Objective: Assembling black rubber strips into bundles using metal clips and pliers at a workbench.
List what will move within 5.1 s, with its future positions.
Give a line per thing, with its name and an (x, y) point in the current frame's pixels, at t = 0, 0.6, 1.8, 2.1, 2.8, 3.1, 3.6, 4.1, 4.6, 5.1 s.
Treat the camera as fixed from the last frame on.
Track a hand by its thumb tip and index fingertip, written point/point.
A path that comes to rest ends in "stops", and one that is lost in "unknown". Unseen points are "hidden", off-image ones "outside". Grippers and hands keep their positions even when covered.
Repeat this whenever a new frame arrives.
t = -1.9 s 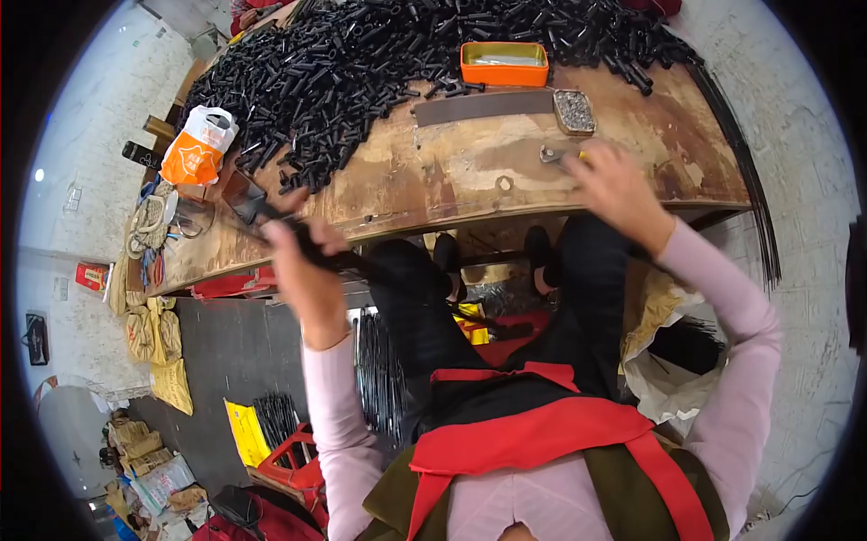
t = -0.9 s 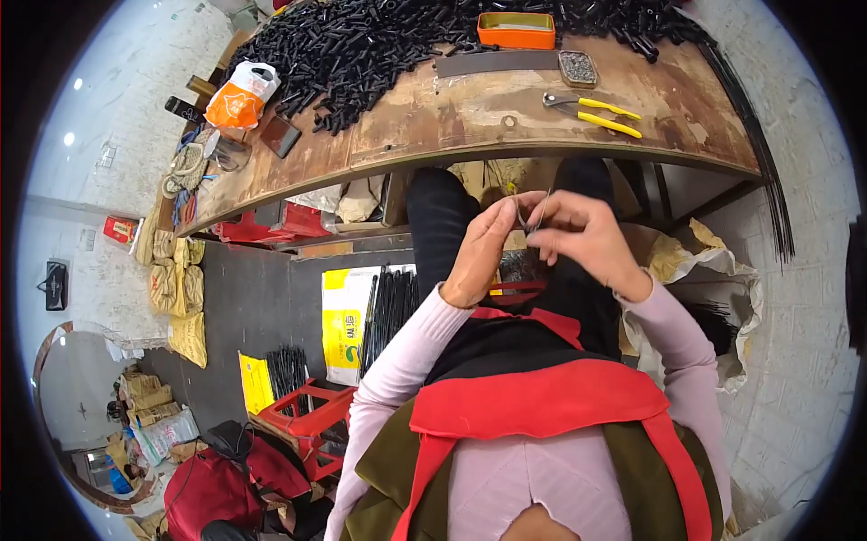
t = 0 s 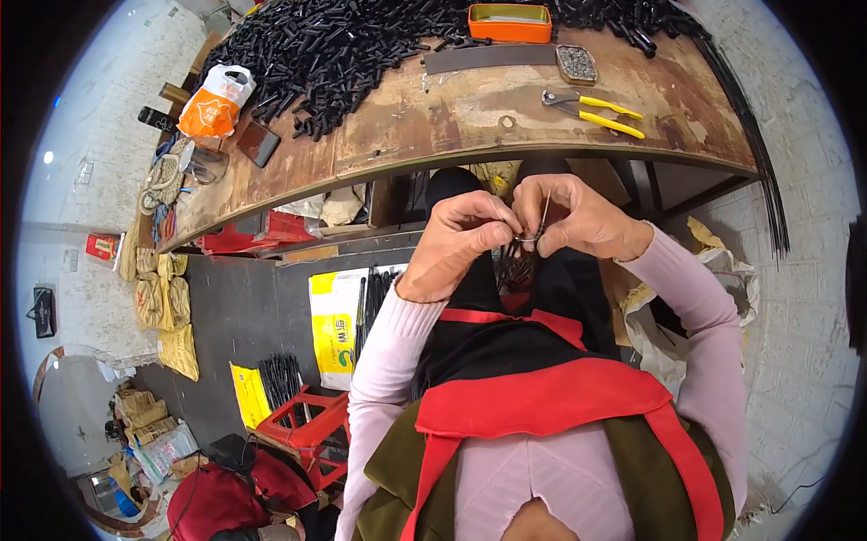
bundle of thin black ribs: (515, 266) (520, 240) (539, 212) (542, 239) (539, 249) (536, 248) (535, 247) (550, 248) (577, 245) (557, 237)
black plastic tubular hub: (530, 245) (535, 209) (565, 127) (584, 167) (577, 191) (571, 185) (567, 181) (595, 183) (627, 204) (568, 184)
short silver wire: (538, 233) (527, 201) (588, 185) (594, 205) (572, 208) (564, 199) (560, 189) (572, 172) (609, 190) (537, 157)
left hand: (502, 233)/(509, 230) (518, 230)/(520, 216) (560, 206)/(570, 168) (569, 231)/(580, 191) (561, 237)/(572, 216) (558, 229)/(569, 206) (555, 216)/(560, 194) (575, 205)/(577, 188) (605, 219)/(610, 211) (564, 206)/(548, 189)
right hand: (536, 257)/(539, 234) (551, 208)/(549, 189) (584, 138)/(555, 121) (598, 174)/(567, 153) (593, 185)/(572, 175) (586, 177)/(566, 171) (585, 181)/(574, 169) (596, 206)/(608, 178) (634, 234)/(638, 201) (571, 201)/(581, 165)

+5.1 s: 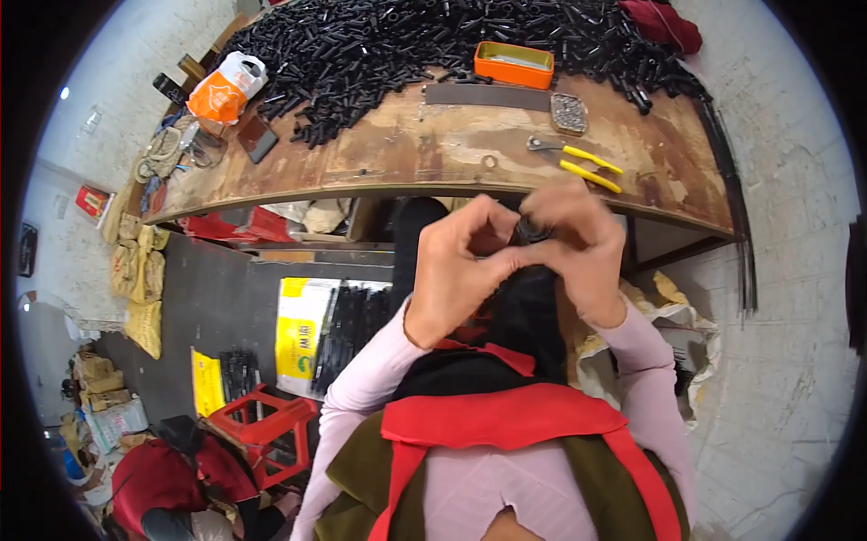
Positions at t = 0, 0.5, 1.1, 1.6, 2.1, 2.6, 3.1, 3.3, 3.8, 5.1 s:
yellow-handled pliers: (573, 158) (573, 158) (573, 158) (573, 158) (573, 158) (583, 190) (514, 274) (513, 276) (512, 274) (530, 279)
bundle of thin black ribs: (512, 277) (460, 257) (455, 249) (453, 253) (459, 206) (443, 245) (433, 315) (431, 312) (430, 310) (455, 299)
black plastic tubular hub: (531, 229) (440, 185) (444, 168) (436, 167) (447, 151) (423, 184) (419, 259) (414, 252) (425, 253) (447, 250)
short silver wire: (504, 200) (436, 166) (451, 170) (462, 172) (467, 156) (458, 200) (444, 260) (441, 255) (453, 249) (474, 253)
left hand: (525, 249)/(511, 232) (464, 215)/(428, 163) (447, 188)/(449, 160) (453, 181)/(448, 162) (465, 160)/(464, 150) (452, 187)/(442, 176) (453, 277)/(464, 233) (448, 268)/(463, 234) (461, 271)/(470, 223) (475, 282)/(493, 245)
right hand: (530, 245)/(544, 213) (460, 256)/(459, 249) (449, 239)/(450, 233) (446, 234)/(451, 228) (578, 186)/(584, 168) (563, 188)/(552, 196) (538, 279)/(504, 229) (534, 285)/(501, 236) (538, 278)/(502, 229) (548, 313)/(545, 276)

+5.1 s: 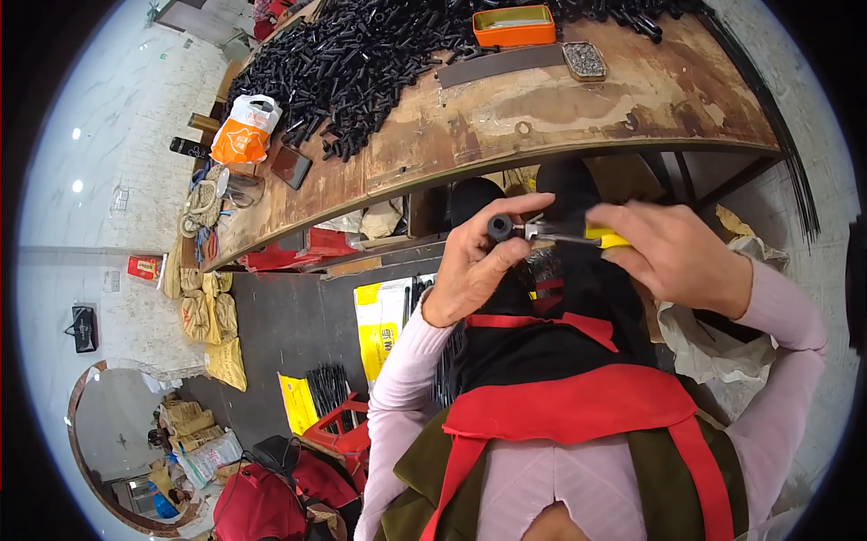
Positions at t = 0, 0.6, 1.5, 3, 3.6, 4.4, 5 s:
yellow-handled pliers: (591, 238) (598, 276) (592, 240) (579, 69) (605, 31) (605, 101) (627, 192)
bundle of thin black ribs: (519, 275) (519, 280) (514, 279) (525, 212) (527, 246) (528, 250) (532, 275)
black plastic tubular hub: (500, 227) (510, 237) (505, 230) (517, 179) (520, 205) (523, 198) (537, 214)
short silver wire: (528, 223) (536, 242) (532, 225) hidden hidden hidden hidden
left hand: (534, 253)/(545, 212) (530, 257)/(546, 208) (529, 247)/(522, 238) (534, 179)/(539, 181) (541, 211)/(547, 203) (525, 204)/(542, 173) (527, 216)/(563, 190)
right hand: (616, 271)/(605, 233) (611, 305)/(594, 310) (607, 256)/(619, 254) (599, 77)/(591, 66) (593, 45)/(595, 48) (586, 124)/(582, 126) (567, 225)/(569, 205)

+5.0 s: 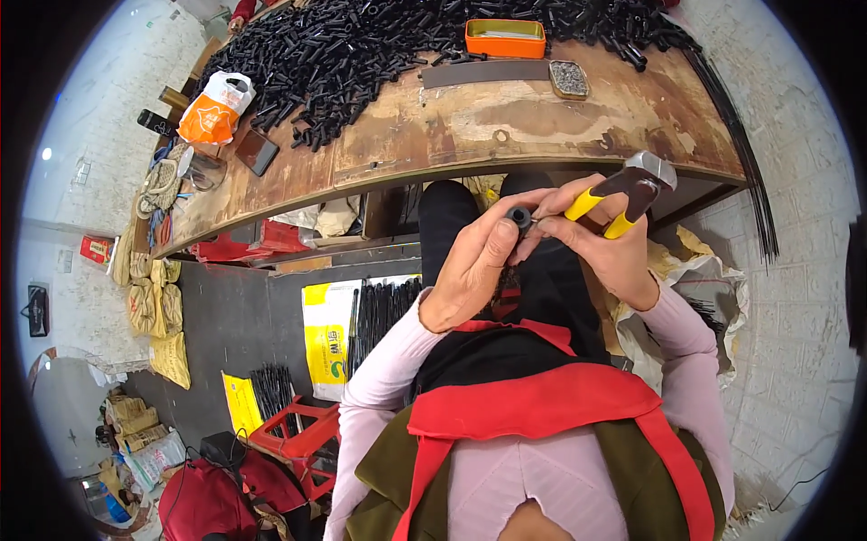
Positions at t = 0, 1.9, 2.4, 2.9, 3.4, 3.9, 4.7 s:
yellow-handled pliers: (612, 203) (576, 250) (641, 122) (651, 138) stops
bundle of thin black ribs: (509, 277) (498, 276) (252, 241) (377, 335) (383, 358) hidden hidden
black plastic tubular hub: (519, 218) (502, 227) (117, 132) hidden hidden hidden hidden
bundle of thin black ribs: hidden hidden hidden hidden hidden (762, 151) (652, 39)
left hand: (512, 218)/(543, 198) (486, 231)/(515, 235) (149, 148)/(193, 130) (379, 290)/(366, 278) (402, 307)/(393, 289) (436, 300)/(436, 274) (626, 128)/(636, 134)
right hand: (548, 230)/(552, 212) (576, 270)/(579, 266) (634, 135)/(648, 129) (741, 147)/(747, 150) (744, 136)/(748, 136) (752, 134)/(752, 132) outside/(637, 12)

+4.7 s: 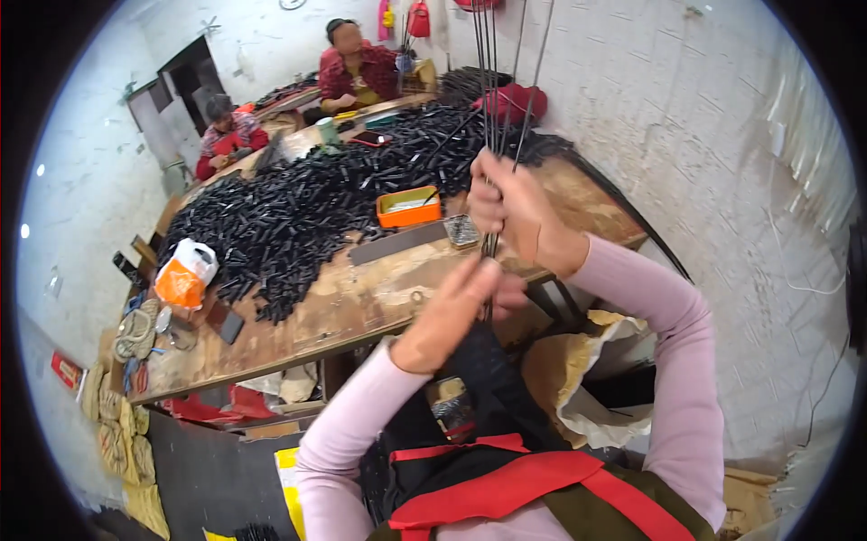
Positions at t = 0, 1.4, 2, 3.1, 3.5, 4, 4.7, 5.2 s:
bundle of thin black ribs: (493, 189) (469, 234) (396, 250) (392, 297) (400, 284) (400, 292) (392, 265) (388, 275)
left hand: (486, 268)/(501, 266) (464, 254)/(485, 257) (409, 268)/(421, 258) (379, 291)/(412, 290) (370, 281)/(407, 273) (371, 287)/(378, 278) (401, 301)/(404, 281) (389, 270)/(382, 246)
right hand: (484, 148)/(479, 172) (630, 185)/(632, 186) (424, 182)/(433, 200) (364, 215)/(342, 236) (390, 300)/(374, 290) (398, 320)/(390, 314) (410, 204)/(407, 203) (410, 190)/(410, 188)

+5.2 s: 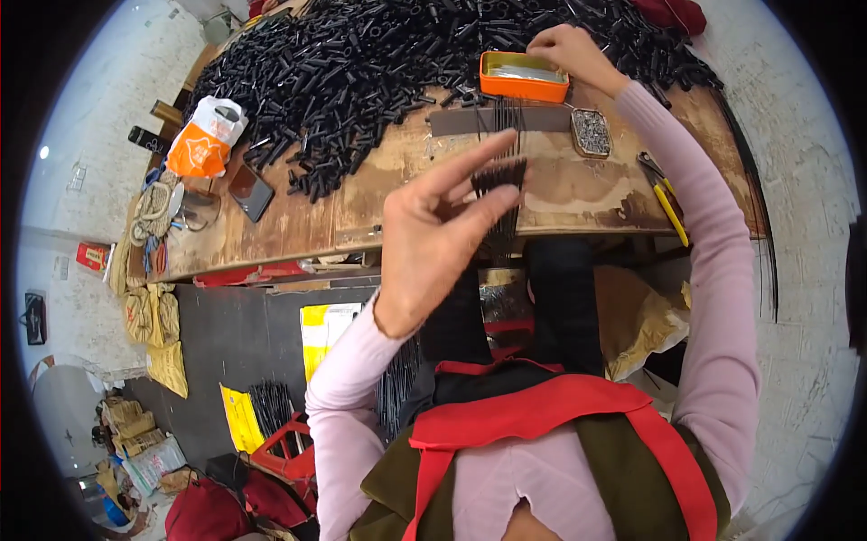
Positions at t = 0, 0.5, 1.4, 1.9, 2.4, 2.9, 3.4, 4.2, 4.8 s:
bundle of thin black ribs: (503, 196) (503, 219) (494, 219) (492, 221) (497, 224) (494, 221) (494, 221) (501, 222) (505, 191)
short silver wire: hidden (562, 162) (546, 156) (545, 157) (531, 167) (545, 156) (546, 158) (522, 173) (513, 166)
left hand: (507, 190)/(503, 145) (514, 179)/(517, 153) (495, 175)/(504, 153) (491, 170)/(502, 153) (506, 177)/(514, 155) (496, 169)/(505, 148) (498, 172)/(508, 155) (514, 185)/(518, 156) (503, 253)/(517, 182)
right hand: (533, 56)/(530, 52) (599, 192)/(545, 164) (587, 197)/(531, 160) (588, 191)/(525, 152) (592, 183)/(553, 154) (586, 187)/(532, 150) (580, 183)/(539, 156) (574, 191)/(546, 168) (593, 136)/(581, 116)

